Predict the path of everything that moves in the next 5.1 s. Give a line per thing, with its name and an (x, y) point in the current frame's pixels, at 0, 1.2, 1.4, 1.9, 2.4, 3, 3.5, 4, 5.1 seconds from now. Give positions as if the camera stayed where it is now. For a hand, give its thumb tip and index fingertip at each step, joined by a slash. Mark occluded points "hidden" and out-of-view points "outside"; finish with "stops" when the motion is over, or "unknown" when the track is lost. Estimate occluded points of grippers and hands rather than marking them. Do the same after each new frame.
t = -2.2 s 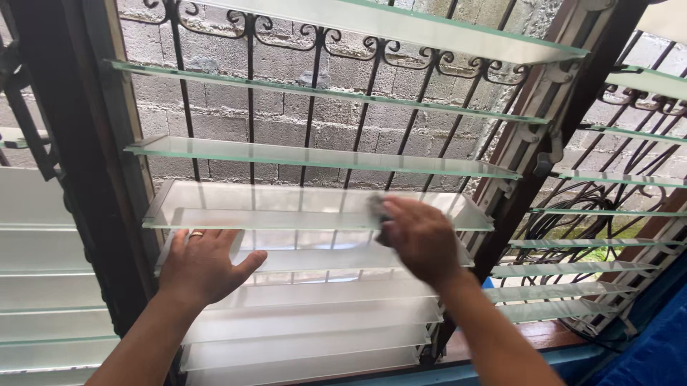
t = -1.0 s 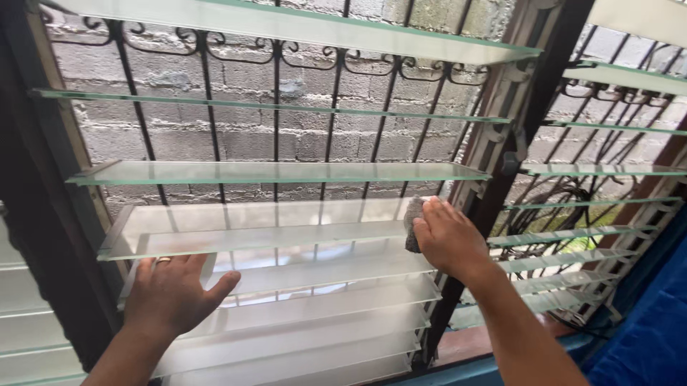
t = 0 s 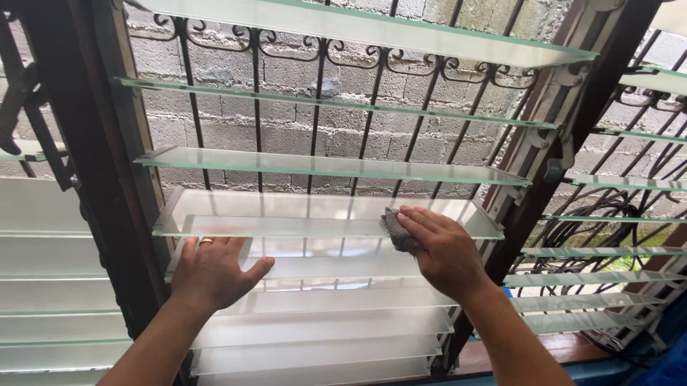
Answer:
gray cleaning cloth: (398, 229) (438, 263) (447, 243) (452, 241) (311, 239) (428, 237) (261, 243) (464, 239) (380, 253)
left hand: (270, 262)/(240, 238) (268, 261)/(238, 237) (269, 262)/(240, 237) (266, 264)/(236, 242) (269, 264)/(240, 240) (263, 265)/(236, 243) (259, 270)/(235, 244) (264, 266)/(234, 245) (244, 263)/(230, 243)
right hand: (406, 240)/(397, 214) (477, 249)/(460, 223) (488, 232)/(468, 207) (477, 220)/(464, 205) (338, 208)/(321, 204) (423, 206)/(413, 206) (288, 197)/(272, 195) (483, 212)/(469, 194) (401, 223)/(397, 219)

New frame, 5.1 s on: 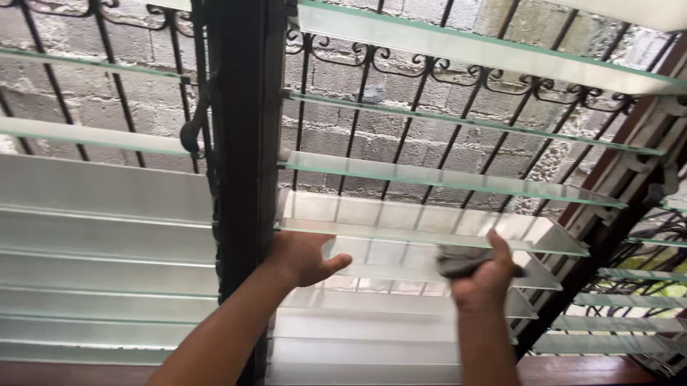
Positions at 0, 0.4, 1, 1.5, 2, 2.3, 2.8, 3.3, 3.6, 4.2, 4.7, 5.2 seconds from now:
gray cleaning cloth: (467, 261) (498, 261) (346, 253) (344, 252) (342, 252) (503, 261) (385, 262) (381, 262) (379, 261) hidden hidden (501, 272)
left hand: (349, 258)/(329, 238) (342, 247)/(318, 247) (324, 239)/(317, 261) (327, 243)/(321, 220) (329, 238)/(325, 228) (336, 246)/(324, 236) (357, 256)/(336, 234) (359, 258)/(327, 242) (354, 255)/(327, 236) (352, 252)/(314, 255) (346, 251)/(324, 235) (349, 257)/(319, 248)
right hand: (495, 233)/(484, 229) (485, 242)/(477, 257) (273, 304)/(290, 251) (462, 264)/(472, 259) (343, 264)/(348, 243) (485, 259)/(500, 253) (387, 270)/(394, 249) (459, 256)/(467, 257) (333, 272)/(332, 245) (430, 258)/(430, 256) (452, 258)/(453, 253) (500, 275)/(507, 263)

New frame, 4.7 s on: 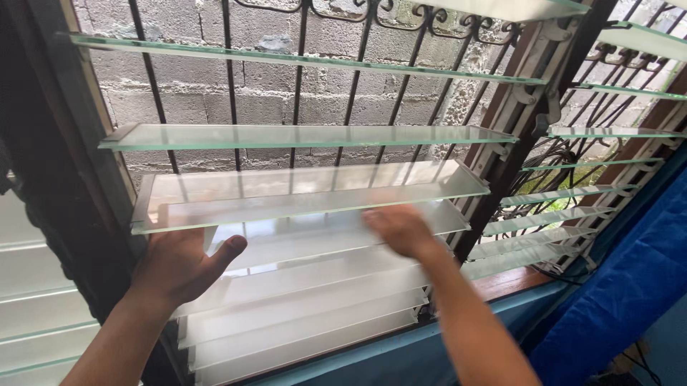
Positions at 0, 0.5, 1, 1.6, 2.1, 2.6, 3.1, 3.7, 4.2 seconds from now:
gray cleaning cloth: hidden (417, 222) (296, 238) hidden hidden hidden hidden hidden (409, 216)
left hand: (243, 239)/(218, 223) (248, 245)/(216, 239) (253, 244)/(227, 230) (259, 243)/(227, 244) (233, 234)/(206, 248) (246, 233)/(217, 249) (230, 228)/(209, 245) (203, 230)/(219, 247) (231, 232)/(220, 228)
right hand: (369, 218)/(370, 212) (416, 226)/(422, 211) (301, 248)/(303, 230) (357, 227)/(356, 214) (321, 229)/(324, 220) (330, 230)/(343, 225) (323, 231)/(322, 223) (185, 275)/(186, 257) (408, 217)/(409, 209)

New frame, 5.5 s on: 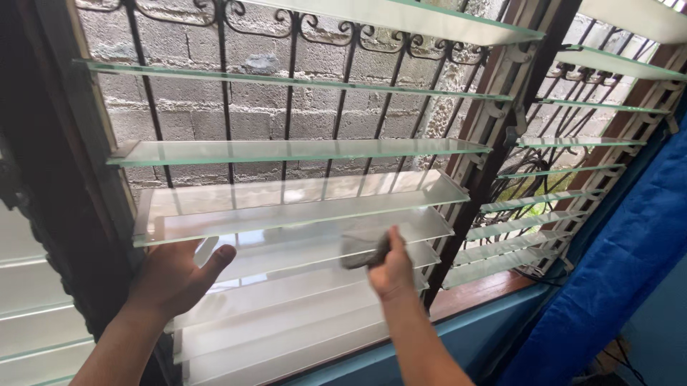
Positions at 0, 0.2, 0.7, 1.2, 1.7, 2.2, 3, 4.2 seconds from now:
gray cleaning cloth: (364, 249) (428, 233) (204, 290) (377, 262) (391, 285) (232, 298) hidden hidden
left hand: (232, 249)/(214, 242) (222, 246)/(213, 227) (198, 243)/(193, 268) (199, 249)/(195, 268) (195, 259)/(205, 251) (206, 254)/(186, 278) (240, 254)/(212, 254) (250, 286)/(215, 239)
right hand: (396, 232)/(391, 229) (437, 225)/(430, 213) (243, 259)/(209, 248) (409, 261)/(398, 234) (336, 279)/(361, 261) (181, 340)/(178, 310) (300, 291)/(292, 270) (332, 265)/(333, 258)

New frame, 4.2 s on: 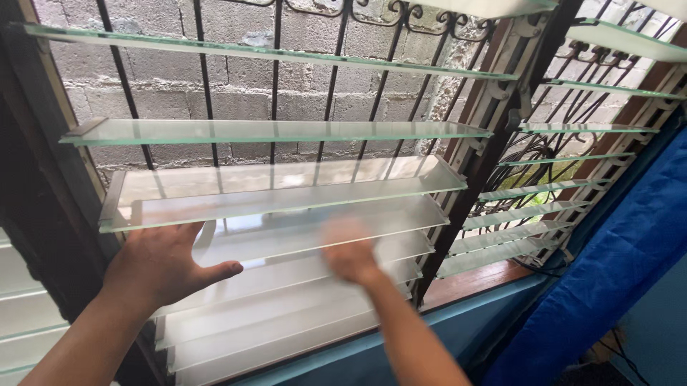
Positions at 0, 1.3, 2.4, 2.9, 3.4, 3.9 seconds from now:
gray cleaning cloth: hidden (424, 244) (299, 265) (351, 263) (375, 258) (402, 256)
right hand: (329, 251)/(331, 244) (371, 236)/(375, 224) (275, 297)/(273, 266) (336, 280)/(339, 262) (370, 271)/(376, 251) (389, 265)/(390, 248)

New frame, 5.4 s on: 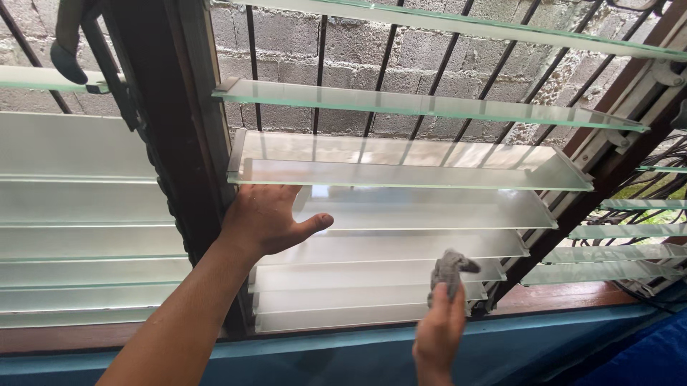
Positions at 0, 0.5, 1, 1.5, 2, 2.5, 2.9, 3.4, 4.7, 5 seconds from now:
gray cleaning cloth: (450, 274) (407, 255) (242, 300) (470, 303) (374, 281) (375, 278) (390, 280) (327, 266) (314, 277) (298, 284)
right hand: (441, 285)/(445, 265) (385, 283)/(384, 254) (241, 342)/(236, 331) (495, 307)/(484, 294) (348, 304)/(346, 280) (325, 278)/(329, 259) (344, 281)/(346, 252) (284, 258)/(286, 258) (254, 278)/(256, 268) (235, 288)/(238, 268)

